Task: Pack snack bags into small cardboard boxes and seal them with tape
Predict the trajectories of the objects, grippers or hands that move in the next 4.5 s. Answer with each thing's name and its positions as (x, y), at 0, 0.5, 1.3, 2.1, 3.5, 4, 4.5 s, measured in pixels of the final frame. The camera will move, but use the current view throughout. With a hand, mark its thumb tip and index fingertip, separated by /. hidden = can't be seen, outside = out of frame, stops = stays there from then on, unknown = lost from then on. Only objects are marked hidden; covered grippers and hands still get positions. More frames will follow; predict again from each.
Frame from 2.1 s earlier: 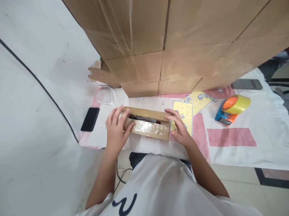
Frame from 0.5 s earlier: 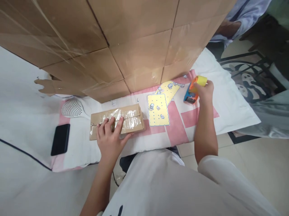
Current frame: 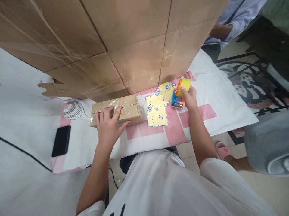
orange and blue tape dispenser with yellow roll: (181, 94) (169, 106) (171, 108) (176, 107) (178, 110) (182, 128) (182, 131)
left hand: (128, 119)/(120, 107) (165, 119)/(165, 119) (164, 117)/(164, 120) (167, 123)/(163, 123) (164, 129)/(164, 129) (166, 139)/(164, 144) (173, 144)/(170, 150)
right hand: (181, 86)/(180, 86) (162, 108)/(160, 102) (163, 106)/(163, 103) (174, 97)/(167, 101) (171, 95)/(170, 98) (175, 113)/(173, 116) (174, 115)/(170, 119)

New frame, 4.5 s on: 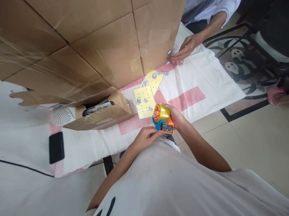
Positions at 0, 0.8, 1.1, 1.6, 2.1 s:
orange and blue tape dispenser with yellow roll: (163, 118) (160, 105) (161, 104) (164, 102) (163, 102)
left hand: (161, 132)/(160, 138) (155, 131)/(156, 136) (155, 129)/(154, 135) (158, 129)/(156, 133) (155, 129)/(156, 131)
right hand: (160, 103)/(157, 107) (161, 96)/(158, 99) (162, 95)/(158, 97) (165, 92)/(162, 93) (164, 93)/(161, 95)

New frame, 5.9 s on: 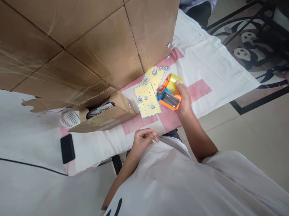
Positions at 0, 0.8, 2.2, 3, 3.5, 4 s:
orange and blue tape dispenser with yellow roll: (170, 92) (161, 79) stops
strip of clear tape: (154, 136) hidden (113, 113) (61, 116) (82, 108) (96, 109)
left hand: (157, 132)/(159, 133) (140, 127)/(144, 128) (121, 133)/(119, 128) (111, 120)/(96, 104) (112, 117)/(97, 106) (112, 118)/(86, 107)
right hand: (177, 77)/(167, 83) (183, 76)/(182, 78) (109, 104)/(126, 109) (45, 103)/(84, 110) (69, 94)/(88, 103) (90, 104)/(93, 104)

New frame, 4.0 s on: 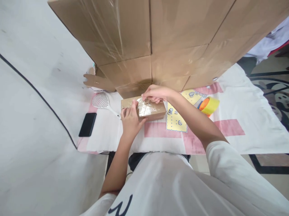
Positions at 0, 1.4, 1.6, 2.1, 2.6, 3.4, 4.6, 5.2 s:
left hand: (145, 117)/(135, 99) (145, 117)/(146, 107) (145, 117)/(145, 106) (145, 117)/(141, 103) (145, 117)/(139, 102) (144, 116)/(146, 105) (145, 115)/(146, 108) (146, 115)/(146, 109)

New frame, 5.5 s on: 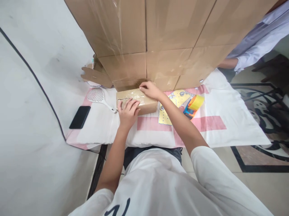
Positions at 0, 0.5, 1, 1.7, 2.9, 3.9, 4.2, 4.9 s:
small cardboard box: (137, 102) (137, 101) (138, 101) (140, 100) (132, 105) stops
small blue and white sticker: hidden hidden hidden (167, 105) (157, 111) (153, 111) stops
left hand: (139, 108)/(140, 103) (138, 108)/(139, 103) (139, 109)/(139, 103) (141, 110)/(141, 105) (122, 98)/(117, 92) stops
right hand: (140, 88)/(139, 89) (167, 108)/(164, 107) (164, 108)/(161, 109) (167, 105)/(166, 106) (157, 110)/(157, 111) (156, 117)/(150, 113) stops

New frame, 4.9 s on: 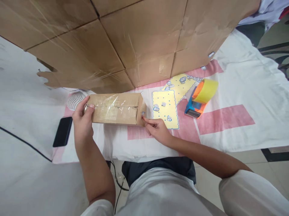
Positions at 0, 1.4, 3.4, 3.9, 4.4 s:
left hand: (93, 105)/(88, 97) (92, 106)/(87, 98) (106, 132)/(107, 122) (122, 131)/(122, 125) (124, 130)/(125, 126)
right hand: (147, 124)/(139, 119) (145, 123)/(142, 106) unknown

